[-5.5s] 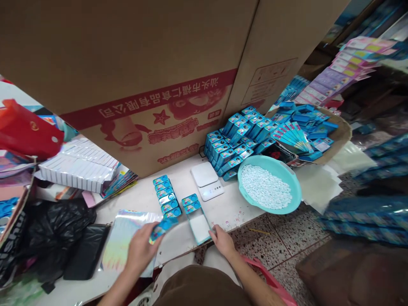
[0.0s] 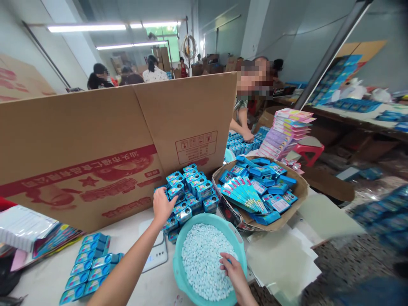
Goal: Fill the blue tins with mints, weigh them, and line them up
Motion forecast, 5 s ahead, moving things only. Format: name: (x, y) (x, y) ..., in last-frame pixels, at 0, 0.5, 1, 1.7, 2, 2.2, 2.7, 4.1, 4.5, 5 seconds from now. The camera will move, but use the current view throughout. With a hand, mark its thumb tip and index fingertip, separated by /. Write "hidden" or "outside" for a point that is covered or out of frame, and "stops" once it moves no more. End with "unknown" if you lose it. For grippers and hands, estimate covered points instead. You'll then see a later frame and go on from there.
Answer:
small round blue cap: (229, 262) (235, 270) (231, 278) (226, 289) (222, 287) (220, 287) (219, 282) hidden (186, 304) outside
blue mint tin: hidden (181, 200) (159, 249) (147, 230) (148, 232) (148, 232) (148, 232) outside outside outside
left hand: (175, 196)/(168, 191) (183, 204)/(179, 196) (158, 257)/(153, 246) (149, 236)/(142, 227) (142, 264)/(133, 257) (142, 300)/(137, 292) outside/(138, 304) outside/(99, 303) outside/(98, 304) outside
right hand: (221, 257)/(220, 256) (229, 263)/(226, 261) (225, 272)/(223, 271) (217, 285)/(220, 280) (214, 284)/(218, 279) (211, 284)/(216, 279) (210, 281)/(214, 277) unknown

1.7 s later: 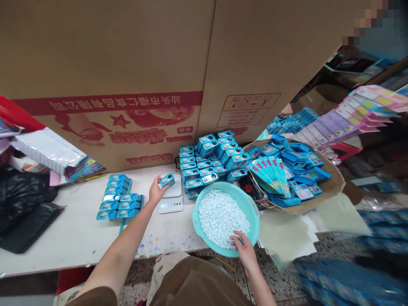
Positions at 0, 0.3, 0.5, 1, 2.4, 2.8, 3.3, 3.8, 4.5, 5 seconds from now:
small round blue cap: (240, 241) (236, 239) (235, 238) (234, 235) hidden (204, 243) (137, 249) (129, 245) (120, 241) (133, 232)
blue mint tin: (166, 180) (167, 182) (167, 182) (167, 182) (128, 229) (127, 231) (136, 254) (131, 258) (118, 243) (131, 232)
left hand: (168, 186)/(161, 177) (163, 206)/(153, 199) (162, 231)/(156, 225) (159, 236)/(158, 233) (115, 237)/(125, 225) (119, 237)/(125, 226) (127, 263)/(134, 247) (114, 270)/(126, 251) (108, 251)/(115, 238) (122, 239)/(128, 227)

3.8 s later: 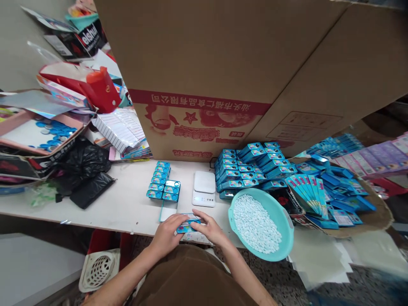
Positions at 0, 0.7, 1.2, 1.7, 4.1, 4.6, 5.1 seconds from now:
small round blue cap: (187, 216) (171, 212) (176, 209) (177, 209) hidden hidden hidden
blue mint tin: (188, 226) (166, 214) (171, 208) (172, 209) hidden hidden hidden
pink cardboard tray of caps: (41, 133) (41, 133) (41, 133) (41, 133) outside (202, 195) hidden
left hand: (179, 231)/(190, 219) (161, 218)/(168, 209) (167, 213)/(172, 204) (168, 216)/(171, 207) outside (178, 192)/(176, 185) (265, 162)/(262, 153)
right hand: (191, 224)/(192, 212) (183, 221)/(185, 214) (168, 232)/(164, 225) (175, 235)/(171, 230) unknown

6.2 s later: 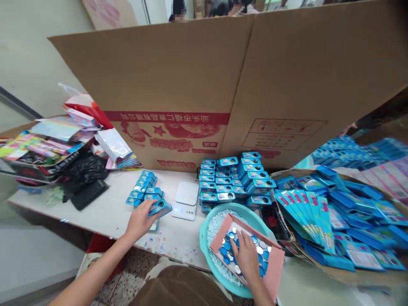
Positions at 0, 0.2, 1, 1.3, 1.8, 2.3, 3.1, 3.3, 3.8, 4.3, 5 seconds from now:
blue mint tin: (158, 207) (165, 204) (184, 187) (184, 187) (184, 187) (184, 185) (204, 216) (205, 214) (207, 216) (185, 198) (185, 185)
left hand: (161, 210)/(161, 200) (164, 208)/(166, 199) (176, 200)/(173, 187) (168, 241)/(168, 231) (171, 238)/(171, 233) (184, 190)/(181, 180) (202, 219)/(208, 212) (204, 218)/(209, 210) (210, 222)/(210, 212) (190, 202)/(185, 194) (182, 197)/(174, 186)
right hand: (232, 240)/(236, 232) (227, 241)/(232, 232) (228, 243)/(235, 234) (228, 243)/(233, 233) (226, 242)/(230, 231) (229, 243)/(234, 232) (235, 247)/(239, 236) (235, 248)/(240, 238) (237, 247)/(241, 237) (237, 238)/(239, 229) (235, 244)/(238, 236)

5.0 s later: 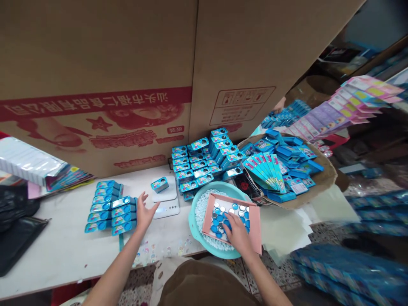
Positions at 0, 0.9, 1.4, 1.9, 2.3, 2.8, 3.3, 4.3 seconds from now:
left hand: (159, 202)/(146, 192) (157, 245)/(151, 240) (158, 246)/(151, 242) (156, 248)/(149, 244) (144, 262)/(139, 258) (115, 281)/(114, 278) (120, 267)/(118, 263) (137, 189)/(127, 180)
right hand: (224, 223)/(224, 215) (220, 205)/(216, 201) unknown

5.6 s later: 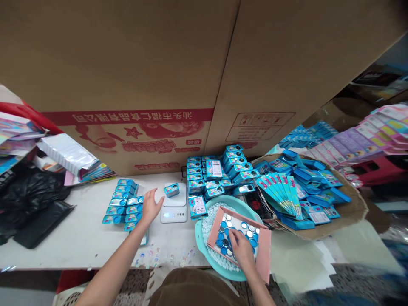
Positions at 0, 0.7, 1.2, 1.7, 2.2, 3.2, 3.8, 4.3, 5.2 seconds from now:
blue mint tin: (171, 190) (131, 252) (135, 239) (132, 230) (134, 233) stops
blue mint tin: hidden hidden hidden hidden hidden (197, 180) (143, 253) (172, 191) (170, 193)
left hand: (164, 196)/(159, 189) (126, 259)/(130, 246) (124, 244)/(132, 234) (140, 235)/(142, 220) (189, 206)/(199, 198) (198, 179)/(198, 175) (148, 253)/(146, 245) (172, 195)/(172, 188) (135, 260)/(134, 254)
right hand: (230, 232)/(227, 231) (214, 242)/(213, 243) (202, 255)/(202, 253) (197, 266)/(196, 262) (225, 257)/(221, 254) (243, 255)/(238, 250) (211, 253)/(209, 251) (219, 265)/(218, 262) (212, 248)/(210, 245)

